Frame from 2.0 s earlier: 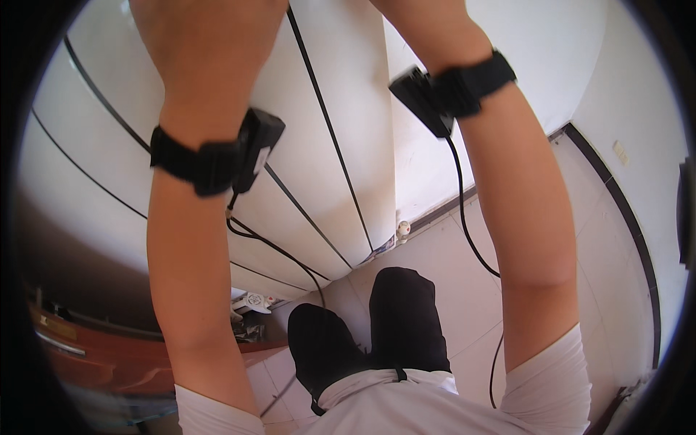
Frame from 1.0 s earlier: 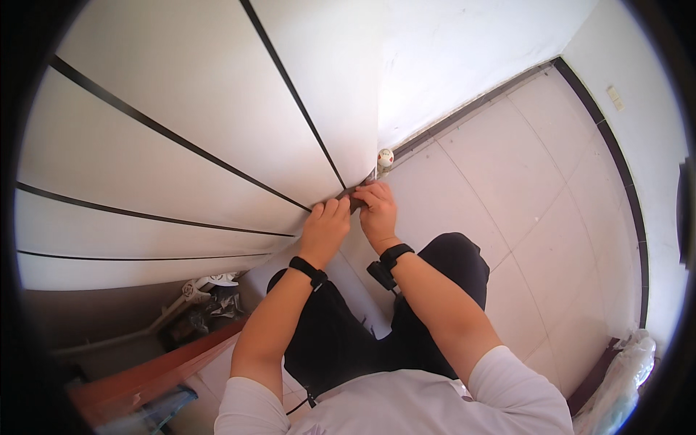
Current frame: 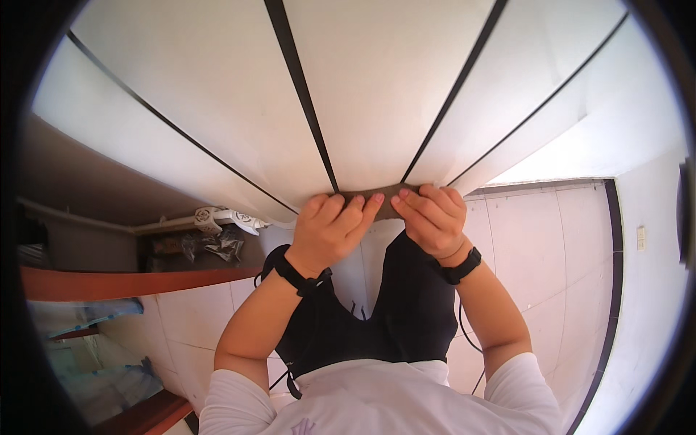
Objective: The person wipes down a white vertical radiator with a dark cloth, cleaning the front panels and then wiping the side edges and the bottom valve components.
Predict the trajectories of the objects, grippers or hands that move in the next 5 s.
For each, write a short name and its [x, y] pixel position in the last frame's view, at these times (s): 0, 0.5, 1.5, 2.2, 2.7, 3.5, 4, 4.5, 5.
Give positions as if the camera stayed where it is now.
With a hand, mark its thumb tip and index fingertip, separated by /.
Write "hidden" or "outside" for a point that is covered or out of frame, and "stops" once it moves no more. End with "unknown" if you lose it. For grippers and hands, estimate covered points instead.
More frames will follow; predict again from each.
dark grey-brown cloth: [385, 201] [376, 217] [387, 219] [319, 220] [297, 221] [318, 234] [332, 224] [333, 237] [368, 221]
left hand: [359, 210]/[376, 194] [364, 222]/[368, 214] [372, 225]/[377, 218] [300, 228]/[308, 211] [274, 233]/[284, 217] [302, 241]/[310, 229] [318, 228]/[321, 219] [318, 244]/[326, 233] [349, 230]/[351, 226]
right hand: [411, 206]/[399, 199] [395, 222]/[384, 215] [404, 227]/[398, 216] [343, 227]/[334, 217] [325, 229]/[310, 221] [341, 235]/[329, 227] [359, 224]/[349, 221] [355, 244]/[340, 234] [391, 227]/[379, 217]

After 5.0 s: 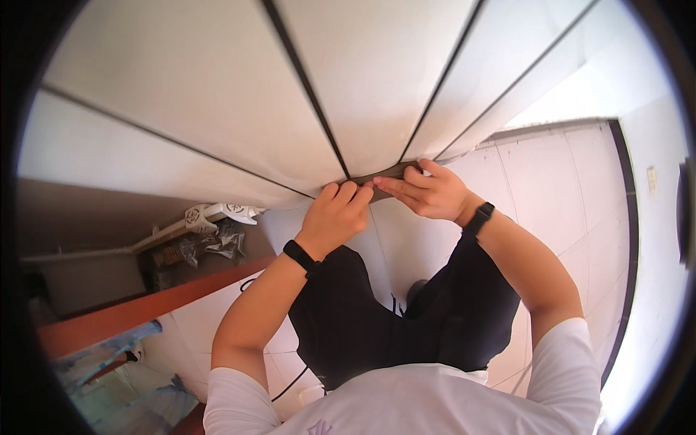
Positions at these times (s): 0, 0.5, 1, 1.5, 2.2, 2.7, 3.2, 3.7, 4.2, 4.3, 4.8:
dark grey-brown cloth: [376, 184] [396, 196] [404, 186] [465, 143] [296, 227] [258, 257] [176, 160] [283, 190] [202, 163] [192, 158] [287, 182]
left hand: [356, 198]/[357, 194] [382, 211]/[388, 204] [387, 193]/[386, 189] [443, 150]/[451, 142] [270, 237]/[270, 218] [269, 238]/[240, 224] [181, 171]/[175, 135] [286, 197]/[286, 180] [202, 169]/[202, 141] [193, 164]/[185, 129] [285, 187]/[288, 163]
right hand: [404, 187]/[388, 178] [418, 204]/[405, 193] [417, 194]/[410, 184] [471, 163]/[469, 147] [357, 238]/[326, 231] [275, 255]/[241, 254] [243, 70]/outside unknown

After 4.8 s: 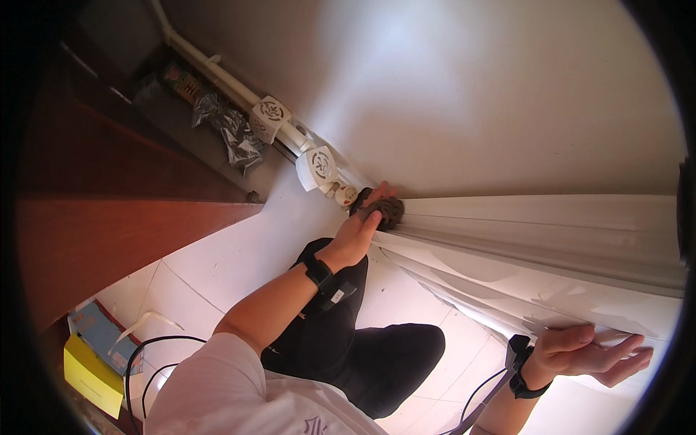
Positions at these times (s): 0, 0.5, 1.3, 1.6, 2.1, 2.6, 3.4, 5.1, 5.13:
dark grey-brown cloth: [381, 210] [393, 202] hidden hidden hidden hidden hidden hidden hidden
left hand: [380, 215]/[394, 198] [399, 210]/[405, 191] unknown
right hand: [596, 334]/[640, 326] [564, 305]/[614, 296] [492, 228]/[516, 207] [334, 338]/[331, 317] unknown

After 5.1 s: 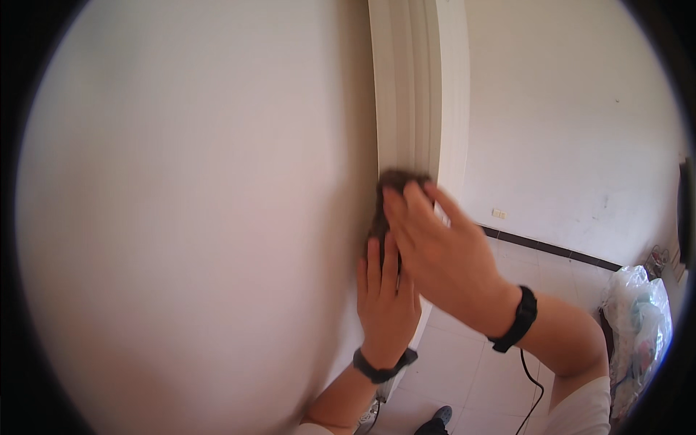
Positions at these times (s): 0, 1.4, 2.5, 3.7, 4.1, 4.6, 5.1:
dark grey-brown cloth: [386, 207] outside outside [201, 351] [311, 340] [349, 321] [318, 341]
left hand: [411, 269]/[406, 244] outside outside [198, 362]/[198, 359] [317, 360]/[315, 356] [362, 356]/[354, 345] [328, 365]/[322, 354]
right hand: [412, 235]/[400, 202] outside unknown

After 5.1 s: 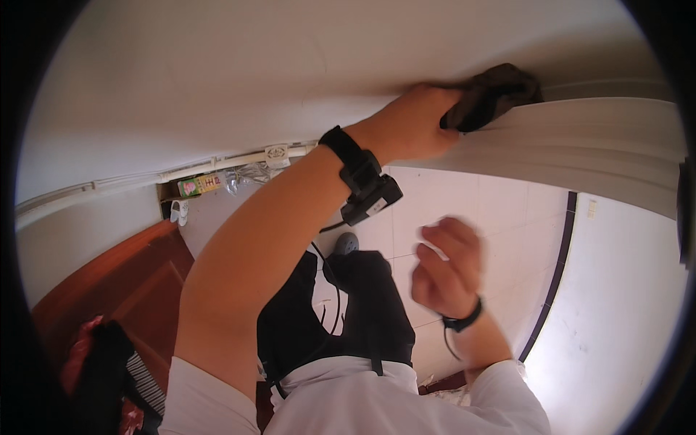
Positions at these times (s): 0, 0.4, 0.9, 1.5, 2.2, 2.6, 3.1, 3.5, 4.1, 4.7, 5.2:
dark grey-brown cloth: [489, 96] [451, 99] [419, 104] [337, 183] [348, 167] [347, 172] [342, 164] [348, 180] [331, 166] [325, 187] [331, 187]
left hand: [455, 133]/[464, 110] [453, 117]/[458, 110] [388, 136]/[388, 130] [332, 194]/[336, 175] [340, 189]/[344, 167] [336, 193]/[341, 172] [333, 188]/[336, 171] [342, 193]/[347, 177] [329, 188]/[330, 175] [315, 165]/[324, 149] [312, 153]/[324, 141]
right hand: [423, 243]/[413, 238] [410, 118]/[398, 104] [391, 137]/[392, 135] [343, 188]/[347, 178] [353, 179]/[356, 172] [347, 181]/[349, 176] [341, 173]/[338, 164] [354, 182]/[353, 170] [335, 179]/[334, 165] [337, 196]/[335, 180] [340, 197]/[337, 181]

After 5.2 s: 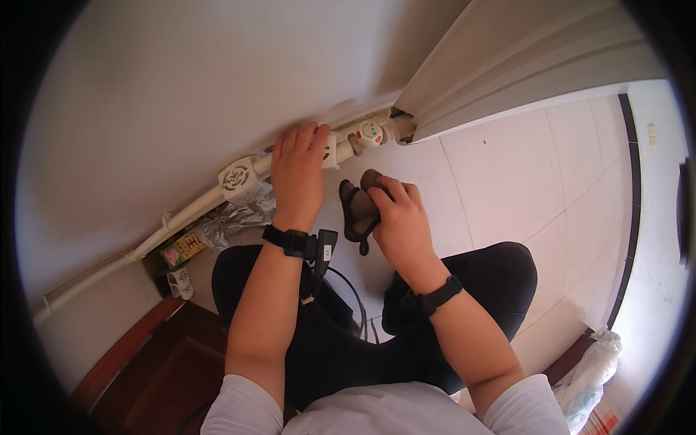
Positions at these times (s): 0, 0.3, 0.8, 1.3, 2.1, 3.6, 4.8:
dark grey-brown cloth: [361, 207] [333, 191] [306, 184] [341, 179] [334, 135] [314, 199] [275, 174]
white plastic holder with cut-out pattern: [321, 150] [298, 155] [286, 160] [303, 154] [296, 158] [299, 155] [341, 146]
left hand: [311, 157]/[324, 129] [289, 167]/[296, 134] [270, 179]/[272, 145] [304, 185]/[309, 138] [342, 180]/[337, 141] [304, 201]/[282, 161] [282, 208]/[269, 173]
right hand: [383, 219]/[369, 192] [362, 203]/[342, 177] [323, 192]/[304, 166] [367, 189]/[355, 154] [350, 156]/[346, 123] [323, 201]/[330, 161] [291, 192]/[269, 160]

